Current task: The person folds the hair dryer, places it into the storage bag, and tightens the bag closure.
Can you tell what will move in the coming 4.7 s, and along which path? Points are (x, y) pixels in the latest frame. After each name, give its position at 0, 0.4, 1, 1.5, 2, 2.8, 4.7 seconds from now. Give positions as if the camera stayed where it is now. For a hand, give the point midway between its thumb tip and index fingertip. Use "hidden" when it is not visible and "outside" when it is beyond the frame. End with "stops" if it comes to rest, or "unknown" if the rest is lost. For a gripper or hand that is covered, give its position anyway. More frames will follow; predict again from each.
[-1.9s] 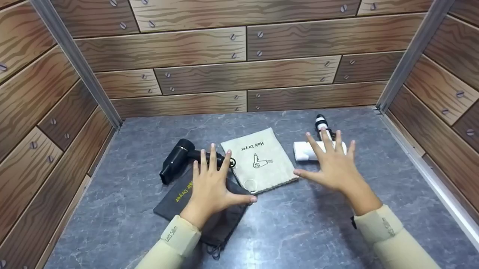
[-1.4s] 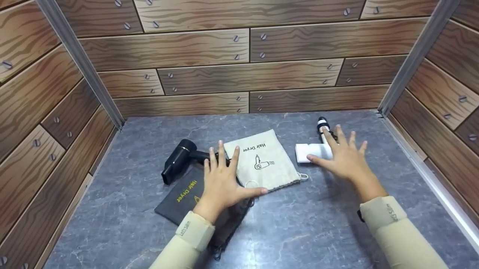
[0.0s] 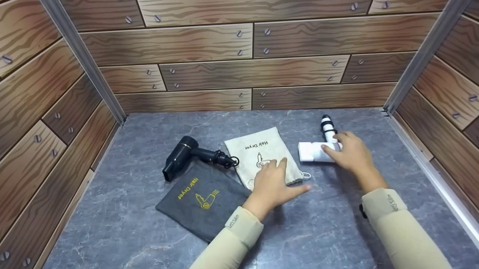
left hand: (303, 174) (302, 181) (310, 181) (315, 173) (321, 171) (320, 171) (310, 159)
right hand: (331, 144) (334, 145) (335, 139) (339, 136) stops

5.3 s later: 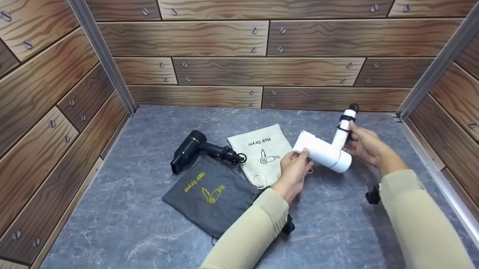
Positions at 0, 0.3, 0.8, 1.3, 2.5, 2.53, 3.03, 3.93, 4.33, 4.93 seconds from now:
white folding hair dryer: (326, 151) (321, 148) (307, 146) (307, 144) (307, 147) (307, 147) (309, 150) (301, 156) (300, 158) (301, 161)
left hand: (311, 152) (306, 148) (293, 143) (290, 140) (290, 143) (290, 143) (291, 146) (290, 144) (288, 145) (283, 148)
right hand: (350, 130) (350, 128) (343, 128) (344, 125) (341, 131) (341, 131) (342, 135) (318, 153) stops

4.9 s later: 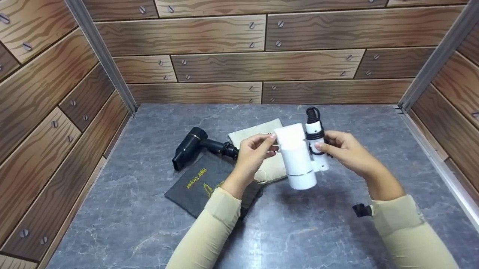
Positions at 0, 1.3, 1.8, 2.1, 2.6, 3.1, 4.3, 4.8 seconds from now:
white folding hair dryer: (302, 154) (312, 168) (312, 169) (308, 173) (305, 171) (303, 174) (296, 171) (292, 171)
left hand: (283, 142) (274, 182) (278, 173) (279, 165) (278, 157) (278, 154) (279, 152) (283, 153)
right hand: (318, 146) (324, 158) (325, 158) (321, 162) (317, 162) (310, 167) (302, 170) (297, 170)

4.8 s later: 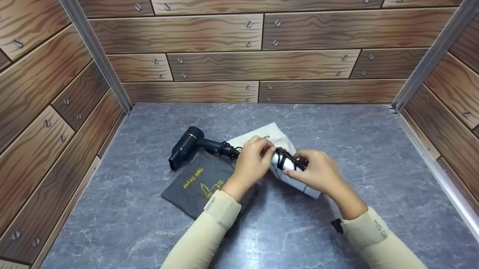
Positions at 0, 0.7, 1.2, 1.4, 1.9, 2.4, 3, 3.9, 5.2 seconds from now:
white folding hair dryer: (289, 170) (290, 178) (294, 180) (293, 181) (295, 182) (288, 181) (285, 184) (282, 179) (280, 176)
left hand: (280, 152) (292, 157) (291, 157) (290, 157) (294, 159) (298, 160) (298, 160) (287, 156) (287, 160)
right hand: (294, 169) (292, 168) (294, 172) (298, 177) (301, 181) (296, 172) (292, 167) (295, 175) (284, 173)

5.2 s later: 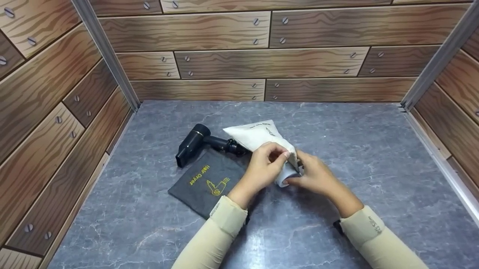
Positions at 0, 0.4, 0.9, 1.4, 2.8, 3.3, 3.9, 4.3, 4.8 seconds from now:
white folding hair dryer: (287, 174) (282, 177) (283, 175) (282, 170) (286, 165) (286, 161) (288, 155) (289, 154) (289, 140)
cream drawstring storage bag: (263, 142) (265, 141) (268, 138) (269, 140) (289, 142) (277, 141) (271, 144) (272, 144) (273, 149)
left hand: (294, 158) (295, 159) (294, 158) (283, 157) (267, 164) (236, 153) (226, 149) (233, 145) (214, 134)
right hand: (290, 171) (292, 168) (295, 168) (298, 179) (305, 181) (321, 176) (340, 162) (342, 160) (357, 153)

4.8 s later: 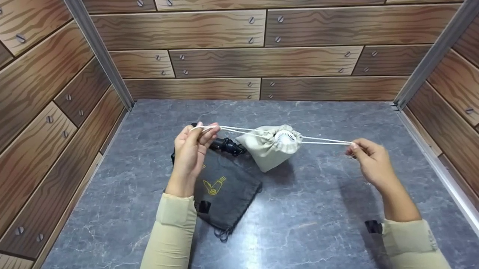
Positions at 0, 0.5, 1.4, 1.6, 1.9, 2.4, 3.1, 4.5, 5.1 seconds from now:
white folding hair dryer: (285, 139) (284, 138) (282, 151) (287, 156) hidden hidden hidden hidden hidden
cream drawstring storage bag: (269, 147) (275, 152) (277, 156) (278, 157) (274, 183) (272, 141) (263, 144) stops
left hand: (210, 133) (196, 129) (226, 160) (231, 182) (224, 190) (225, 176) (228, 173) (205, 161) (197, 165)
right hand: (352, 151) (364, 150) (350, 184) (348, 195) (350, 198) (357, 167) (349, 174) (320, 157) (301, 156)

